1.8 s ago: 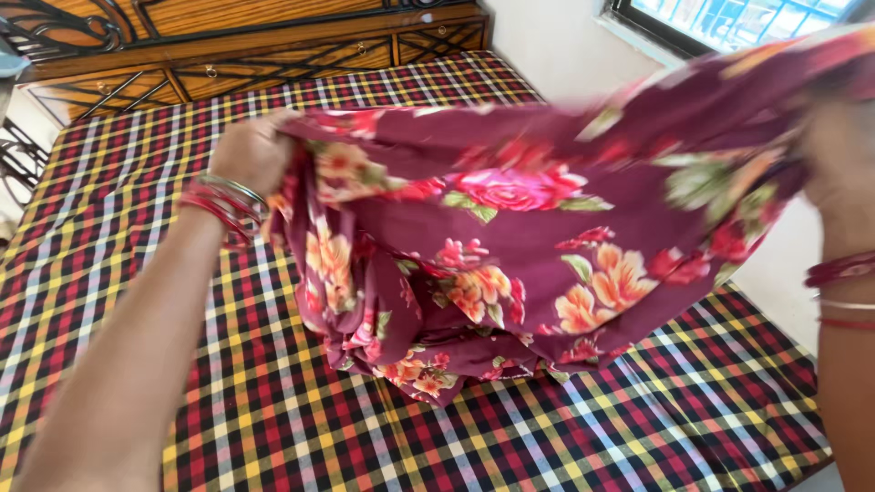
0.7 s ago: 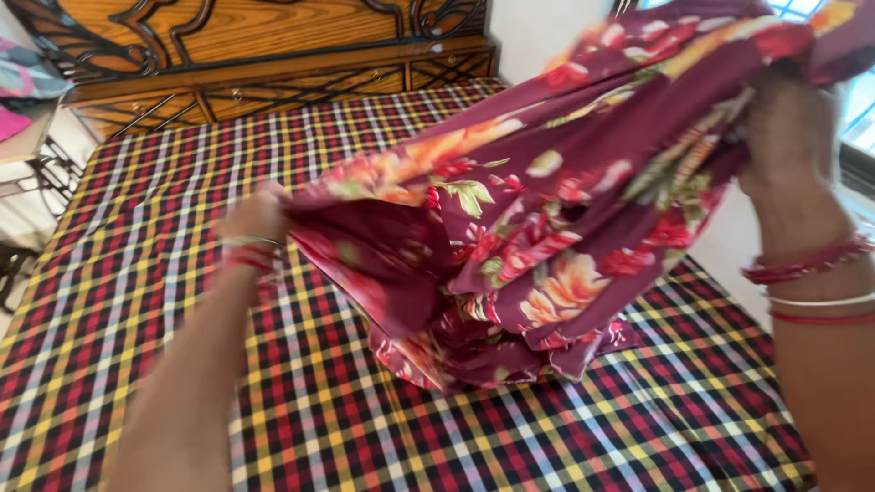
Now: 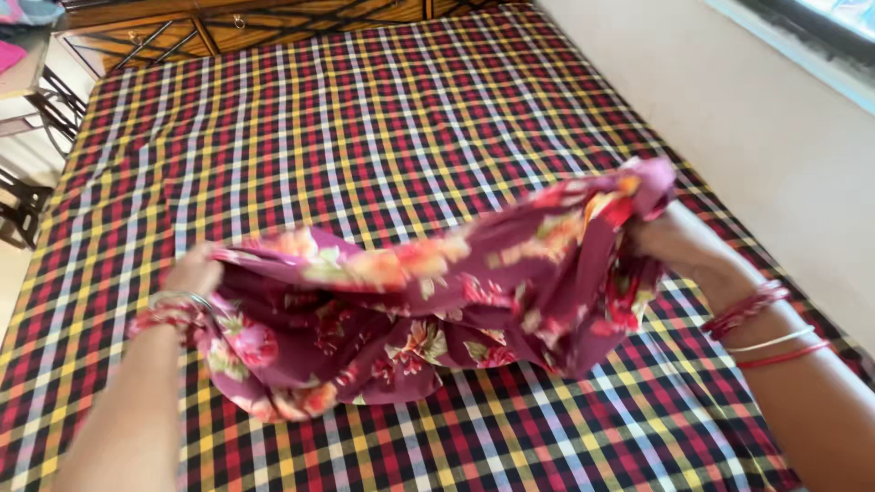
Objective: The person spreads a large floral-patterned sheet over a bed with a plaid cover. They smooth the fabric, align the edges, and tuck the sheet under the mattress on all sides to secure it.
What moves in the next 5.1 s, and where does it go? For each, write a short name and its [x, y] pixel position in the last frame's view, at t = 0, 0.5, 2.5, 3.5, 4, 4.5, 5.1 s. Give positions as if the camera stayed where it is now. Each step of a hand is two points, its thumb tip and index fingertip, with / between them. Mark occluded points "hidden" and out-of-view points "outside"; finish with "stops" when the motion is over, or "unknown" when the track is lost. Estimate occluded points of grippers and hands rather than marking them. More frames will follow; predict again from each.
maroon floral bedsheet: [431, 301] [416, 312] [394, 166] [374, 248] [387, 285] [359, 271] [415, 263]
left hand: [226, 261]/[225, 258] [464, 276]/[464, 257] [148, 200]/[58, 142] [76, 174]/[84, 146] [372, 346]/[365, 269] [236, 245]/[257, 214] [238, 286]/[228, 274]
right hand: [614, 234]/[602, 197] [484, 243]/[476, 223] [648, 27]/[671, 15] [496, 263]/[487, 249] [393, 270]/[391, 248] [440, 254]/[445, 205] [544, 270]/[548, 271]

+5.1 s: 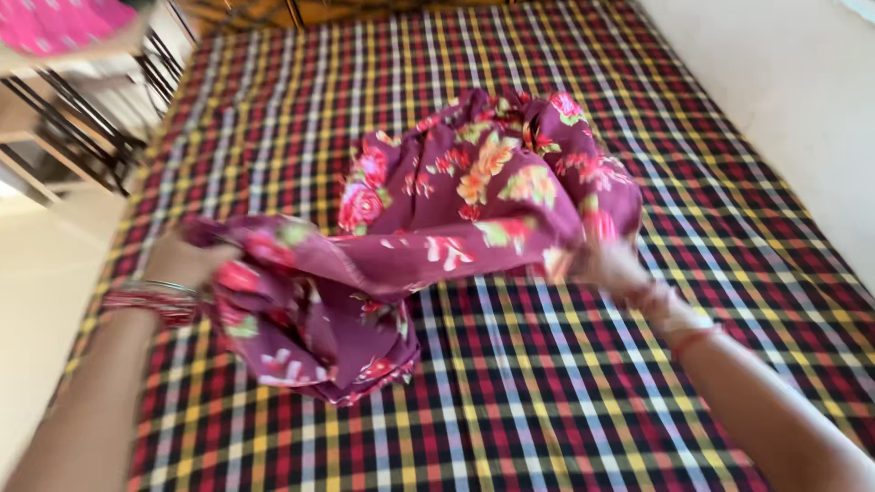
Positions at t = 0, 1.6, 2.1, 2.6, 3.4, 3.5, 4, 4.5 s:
maroon floral bedsheet: [424, 239] [402, 212] [520, 347] [556, 273] [593, 321] [614, 330] [620, 349] [726, 447]
right hand: [573, 256]/[578, 256] [693, 298]/[699, 286] [704, 469]/[690, 445] [766, 403]/[781, 416] outside outside outside outside

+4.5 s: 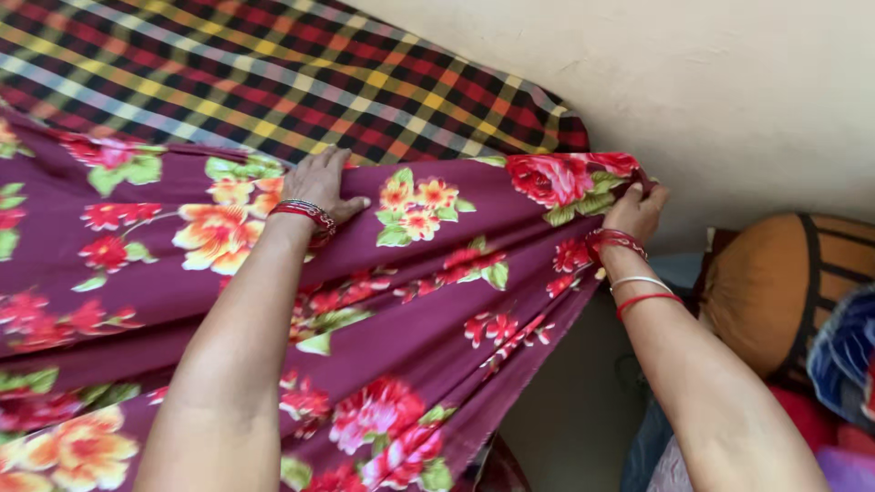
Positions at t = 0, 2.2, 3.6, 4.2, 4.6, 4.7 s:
maroon floral bedsheet: [342, 314] [389, 261] [391, 223] [330, 227] [367, 226] [362, 229]
right hand: [638, 185]/[641, 187] [545, 166]/[550, 154] [494, 148]/[499, 128] [485, 129]/[484, 125] [483, 137]/[482, 130] [481, 143]/[481, 130]

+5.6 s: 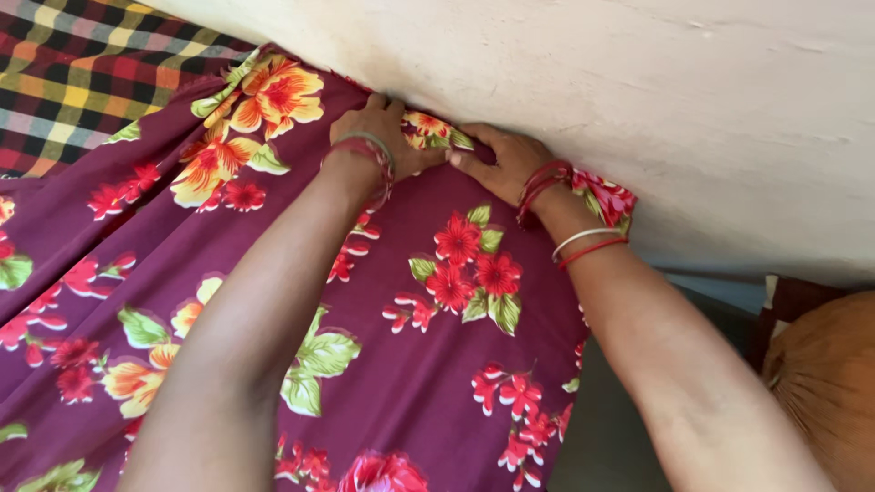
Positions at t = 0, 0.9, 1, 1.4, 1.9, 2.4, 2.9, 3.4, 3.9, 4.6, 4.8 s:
maroon floral bedsheet: [321, 294] [236, 293] [221, 297] [167, 315] outside outside outside outside outside outside outside
left hand: [449, 157]/[393, 103] [443, 132]/[368, 62] [444, 150]/[374, 71] [443, 186]/[391, 88] [268, 349]/[258, 149] unknown
right hand: [453, 165]/[465, 130] [533, 154]/[549, 143] [532, 153]/[551, 139] [518, 156]/[551, 128] [509, 224]/[528, 129] outside unknown

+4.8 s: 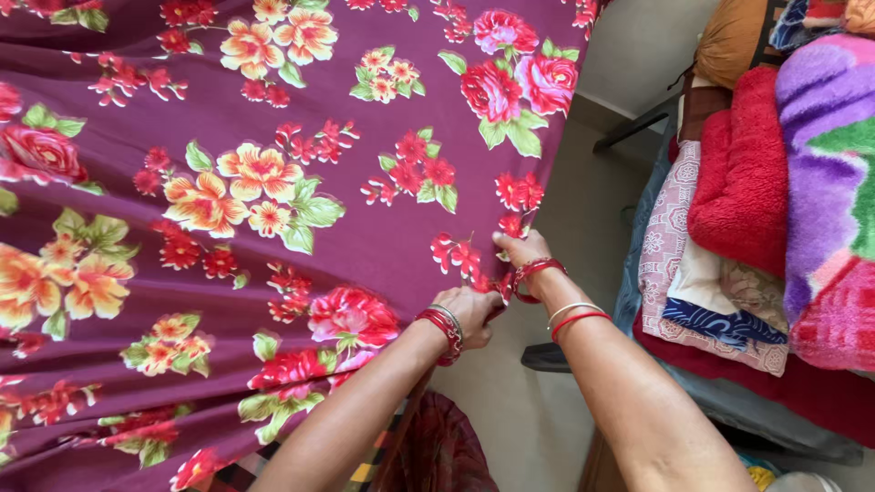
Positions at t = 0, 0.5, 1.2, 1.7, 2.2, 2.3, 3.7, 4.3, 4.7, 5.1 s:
maroon floral bedsheet: [260, 198] [248, 206] [215, 245] [199, 278] [64, 329] [28, 345] outside outside outside outside
left hand: [483, 321]/[498, 302] [424, 337]/[431, 291] [341, 315]/[330, 291] [179, 451]/[186, 418] outside/[49, 458] outside outside outside outside outside
right hand: [499, 229]/[500, 235] [483, 264]/[500, 239] [361, 334]/[368, 289] [319, 430]/[316, 387] outside/[140, 439] outside/[130, 472] outside outside outside outside

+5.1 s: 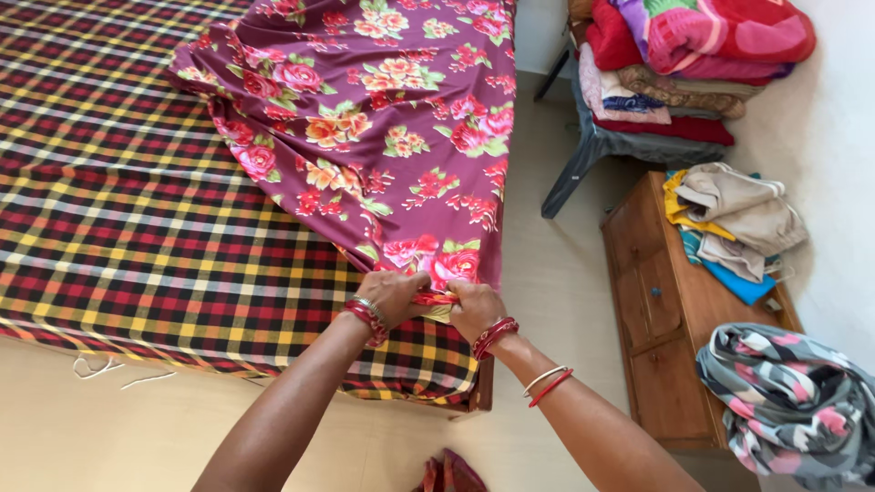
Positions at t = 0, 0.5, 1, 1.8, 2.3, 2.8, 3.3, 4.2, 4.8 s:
maroon floral bedsheet: [376, 123] [377, 142] [359, 142] [395, 191] [406, 232] [385, 229] [382, 231] [359, 219] [335, 227]
left hand: [435, 305]/[423, 290] [272, 269]/[278, 267] [417, 319]/[370, 268] [357, 364]/[377, 354] [381, 412]/[383, 407] [378, 374]/[380, 370] [317, 272]/[309, 275] [232, 232]/[249, 229] [164, 279]/[174, 276]
right hand: [457, 299]/[447, 289] [518, 346]/[504, 331] [514, 354]/[496, 346] [528, 401]/[520, 392] [542, 403]/[542, 410] [482, 366]/[478, 357] [348, 337]/[347, 294] [363, 320]/[362, 318] [364, 329]/[361, 327]

